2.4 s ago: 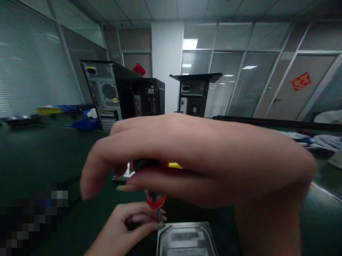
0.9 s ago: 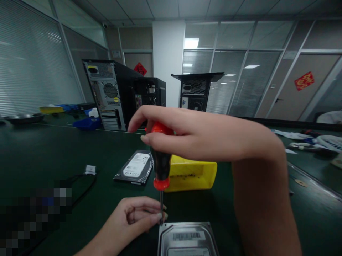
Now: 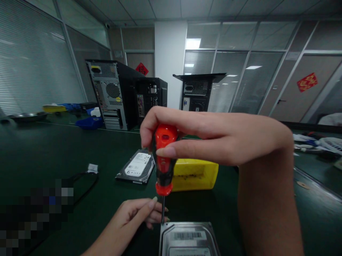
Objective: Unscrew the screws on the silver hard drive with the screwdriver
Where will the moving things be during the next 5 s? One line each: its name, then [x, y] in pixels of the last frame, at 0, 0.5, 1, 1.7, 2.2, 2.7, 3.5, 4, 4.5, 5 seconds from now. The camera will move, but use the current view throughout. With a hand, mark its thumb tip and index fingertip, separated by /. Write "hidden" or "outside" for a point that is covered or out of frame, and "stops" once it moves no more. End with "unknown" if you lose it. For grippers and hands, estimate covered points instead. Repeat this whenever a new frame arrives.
red and black screwdriver: [165, 179] [174, 180] [174, 177] [171, 177] [170, 178] [174, 176] [176, 175] [178, 189] [173, 187] [174, 180]
right hand: [162, 153]/[142, 150] [161, 153]/[134, 146] [153, 156]/[140, 149] [148, 160]/[133, 139] [161, 172]/[139, 127] [177, 158]/[156, 145] [157, 159]/[154, 153] [176, 176]/[138, 144] [175, 172]/[155, 163] [172, 161]/[153, 156]

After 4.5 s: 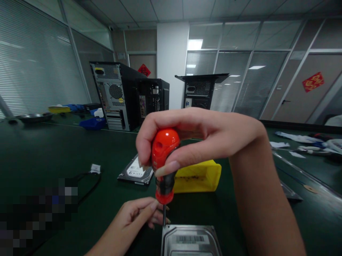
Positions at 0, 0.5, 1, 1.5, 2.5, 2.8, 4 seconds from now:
red and black screwdriver: [165, 187] [168, 180] [168, 179] [169, 181] [162, 179] stops
right hand: [167, 172]/[147, 163] [166, 161]/[147, 155] [160, 161]/[139, 152] [164, 163]/[135, 144] [136, 161]/[139, 164] unknown

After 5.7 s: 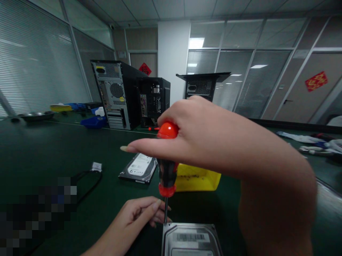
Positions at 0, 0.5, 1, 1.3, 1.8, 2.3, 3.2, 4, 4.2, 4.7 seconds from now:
left hand: [164, 203]/[169, 212] [162, 202]/[167, 210] [164, 205]/[173, 210] [166, 209]/[175, 213] [170, 213]/[177, 208] [170, 217]/[174, 213] [170, 220]/[178, 219] [166, 208]/[174, 207] [166, 205]/[175, 210] [165, 205]/[173, 213]
right hand: [116, 146]/[166, 144] [140, 144]/[158, 145] [154, 163]/[150, 163] [145, 139]/[150, 159] [140, 139]/[149, 158] [153, 146]/[141, 144] [143, 141]/[131, 151] [141, 144]/[143, 134] [145, 147]/[143, 131] [144, 152]/[136, 131]

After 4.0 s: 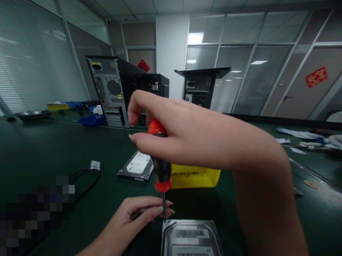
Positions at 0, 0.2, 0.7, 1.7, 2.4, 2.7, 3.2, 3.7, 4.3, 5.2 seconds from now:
red and black screwdriver: [163, 176] [163, 173] [160, 173] [158, 174] [163, 171] [162, 172] [156, 177] [166, 184] [163, 179] [164, 172]
left hand: [163, 206]/[171, 205] [163, 202]/[173, 207] [162, 203]/[170, 210] outside/[176, 219] stops
right hand: [131, 139]/[135, 130] [136, 143]/[135, 126] [134, 148]/[126, 126] [129, 126]/[108, 138] [141, 129]/[122, 133] [143, 131]/[109, 127] [154, 146]/[119, 115] [187, 152]/[161, 156] [144, 145]/[131, 145] [161, 140]/[146, 146]

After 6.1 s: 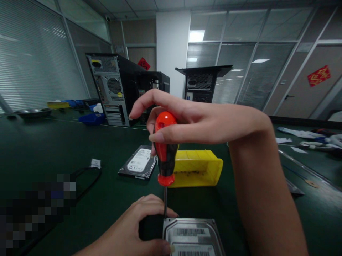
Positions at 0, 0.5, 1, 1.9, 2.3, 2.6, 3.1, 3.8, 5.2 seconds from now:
red and black screwdriver: [166, 170] [161, 170] [160, 174] [151, 171] [115, 177] [158, 178] hidden [200, 224] hidden
left hand: [175, 252]/[179, 219] [175, 253]/[178, 220] [173, 254]/[177, 220] [173, 248]/[177, 219] outside/[171, 226] outside/[172, 228] outside/[184, 255] outside/[181, 239] outside
right hand: [155, 137]/[130, 117] [158, 144]/[123, 129] [142, 144]/[116, 139] [146, 120]/[141, 132] [79, 135]/[103, 120] [151, 130]/[154, 114] unknown

